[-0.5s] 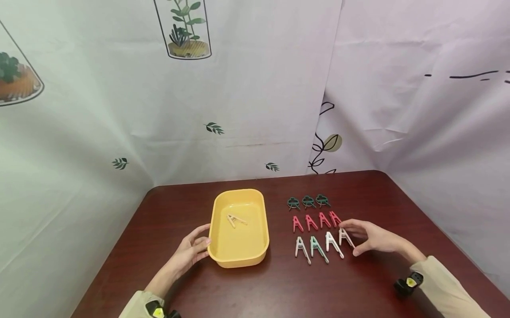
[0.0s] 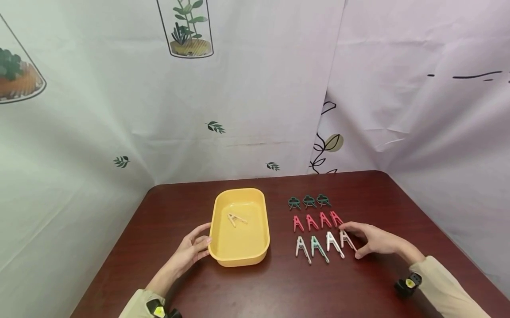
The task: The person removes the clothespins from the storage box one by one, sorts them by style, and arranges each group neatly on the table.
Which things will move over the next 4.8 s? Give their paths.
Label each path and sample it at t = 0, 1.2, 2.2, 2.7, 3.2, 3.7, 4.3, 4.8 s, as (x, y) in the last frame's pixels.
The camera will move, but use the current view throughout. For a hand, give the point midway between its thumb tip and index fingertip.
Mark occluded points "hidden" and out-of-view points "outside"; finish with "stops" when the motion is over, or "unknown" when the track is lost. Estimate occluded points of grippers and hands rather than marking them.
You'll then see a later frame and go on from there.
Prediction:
right hand: (345, 244) (312, 220) (266, 209) (250, 214) (237, 219) (227, 223) stops

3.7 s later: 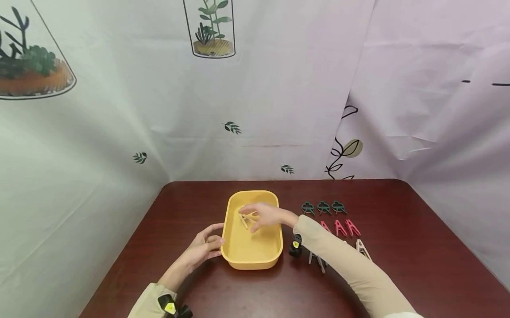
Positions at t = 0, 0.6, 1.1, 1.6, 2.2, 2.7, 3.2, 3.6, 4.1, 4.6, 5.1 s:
pale yellow clothespin: (246, 219) (244, 220) (245, 220) (246, 218) (255, 213) (261, 212) (271, 212) (279, 213) (287, 213) (295, 216) (306, 215)
right hand: (240, 224) (237, 225) (237, 225) (237, 222) (244, 215) (249, 213) (258, 213) (267, 215) (277, 216) (285, 218) (296, 216)

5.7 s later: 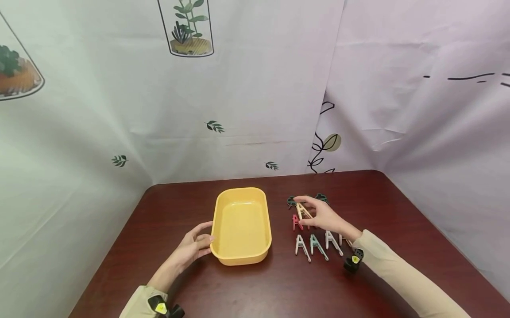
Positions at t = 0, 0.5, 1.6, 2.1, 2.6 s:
pale yellow clothespin: (303, 211) (312, 212) (336, 219) (349, 222) (357, 231)
right hand: (293, 213) (304, 213) (328, 220) (341, 225) (348, 232)

